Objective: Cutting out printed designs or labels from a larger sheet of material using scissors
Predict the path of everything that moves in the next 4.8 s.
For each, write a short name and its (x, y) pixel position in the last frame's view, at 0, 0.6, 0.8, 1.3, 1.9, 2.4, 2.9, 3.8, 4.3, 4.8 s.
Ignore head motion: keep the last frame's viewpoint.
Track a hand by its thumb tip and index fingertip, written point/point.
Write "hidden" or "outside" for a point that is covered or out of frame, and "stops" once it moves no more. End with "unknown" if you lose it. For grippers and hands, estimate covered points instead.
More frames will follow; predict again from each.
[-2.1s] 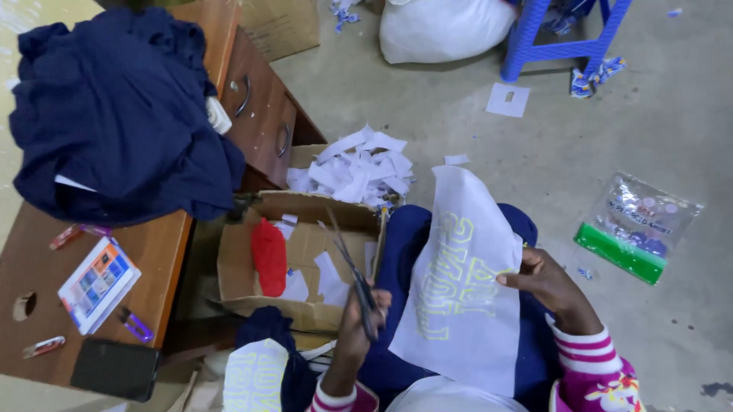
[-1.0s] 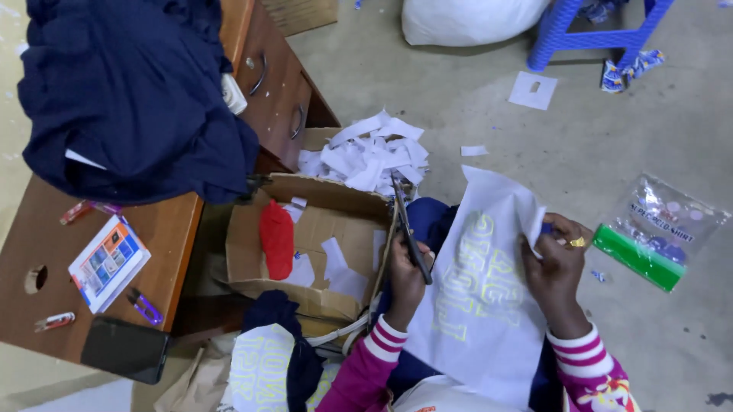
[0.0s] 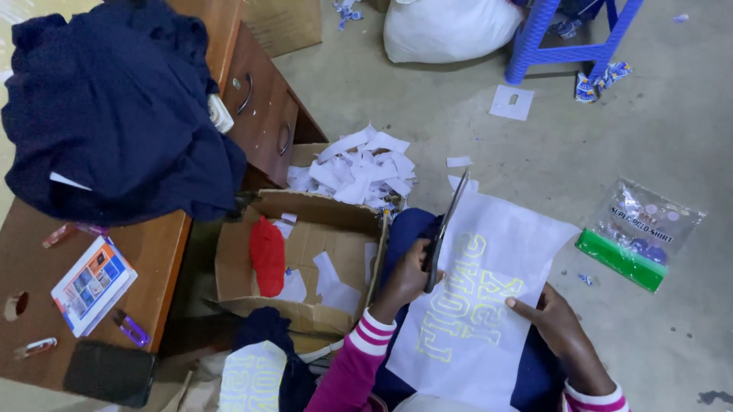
black-handled scissors: (442, 232) (403, 217) (316, 210) (391, 241) (524, 262) (523, 265) (496, 246) (315, 136) (345, 241) (408, 339)
navy garment with white lettered backing sheet: (475, 298) (461, 297) (463, 279) (456, 294) (484, 274) (479, 266) (486, 277) (475, 272) (475, 276) (469, 253)
long white backing strip: hidden hidden hidden hidden hidden (545, 314) (640, 267) (328, 159) (330, 180) hidden
left hand: (444, 271)/(433, 241) (391, 246)/(383, 225) (324, 236)/(313, 228) (411, 272)/(400, 239) (504, 293)/(503, 271) (520, 285)/(508, 273) (504, 285)/(493, 265) (329, 158)/(308, 152) (354, 263)/(353, 252) (400, 382)/(407, 355)
right hand: (510, 299)/(516, 280) (508, 300)/(515, 292) (522, 306)/(530, 304) (505, 284)/(514, 305) (525, 298)/(541, 325) (577, 305)/(577, 327) (616, 292)/(621, 280) (491, 309)/(475, 298) (490, 346)/(474, 334) (494, 254)/(481, 264)

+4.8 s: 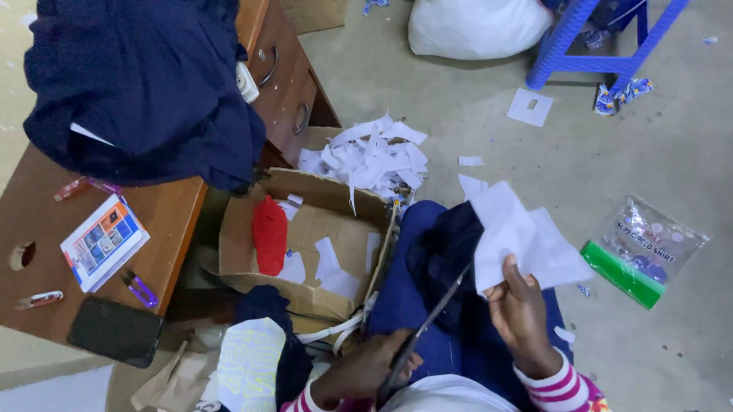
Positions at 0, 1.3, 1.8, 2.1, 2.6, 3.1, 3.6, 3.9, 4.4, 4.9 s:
black-handled scissors: (419, 332) (464, 308) (460, 303) (455, 307) (443, 292) (430, 239) (481, 307) (428, 280) (430, 271) (387, 131)
navy garment with white lettered backing sheet: (487, 252) (496, 258) (490, 264) (486, 267) (485, 269) (489, 270) (474, 268) (467, 262) (451, 260) (447, 207)
left hand: (409, 373)/(417, 347) (450, 348)/(456, 320) (451, 347)/(455, 312) (453, 349)/(456, 317) (446, 328)/(444, 310) (433, 269)/(421, 243) (499, 357)/(480, 319) (462, 301)/(445, 275) (448, 309)/(441, 280) (402, 172)/(386, 149)
right hand: (512, 256)/(498, 264) (500, 313)/(501, 295) (483, 308)/(492, 280) (471, 312)/(467, 294) (453, 317)/(452, 319) (571, 293)/(574, 305) (550, 264)/(526, 262) (516, 270)/(502, 256) (523, 259)/(484, 242) (483, 181)/(486, 179)

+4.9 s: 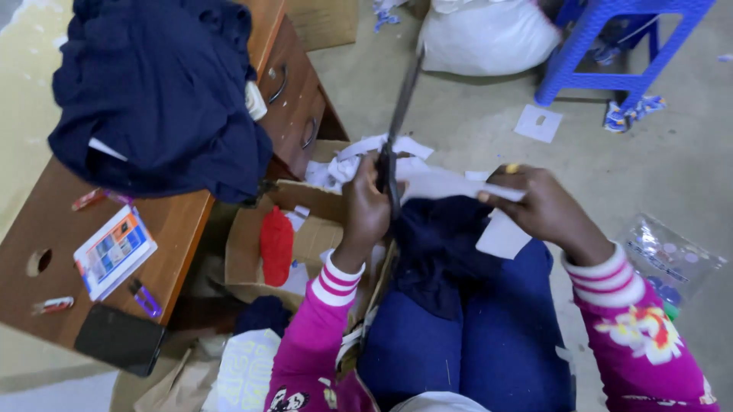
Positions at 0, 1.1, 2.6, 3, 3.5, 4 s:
black-handled scissors: (389, 147) (431, 348) (437, 304) (439, 290) (417, 242) (223, 300)
navy garment with white lettered backing sheet: (447, 223) (491, 250) (476, 255) (476, 252) (458, 251) (330, 277)
angular white backing offcut: hidden hidden (467, 319) (469, 321) (498, 304) (481, 327)
left hand: (404, 187)/(388, 164) (416, 392)/(419, 360) (448, 343)/(446, 327) (448, 321)/(446, 310) (433, 259)/(402, 234) (245, 324)/(220, 301)
right hand: (482, 199)/(486, 197) (506, 289)/(501, 277) (451, 337)/(443, 333) (459, 330)/(454, 334) (481, 314)/(470, 311) (476, 309)/(470, 302)

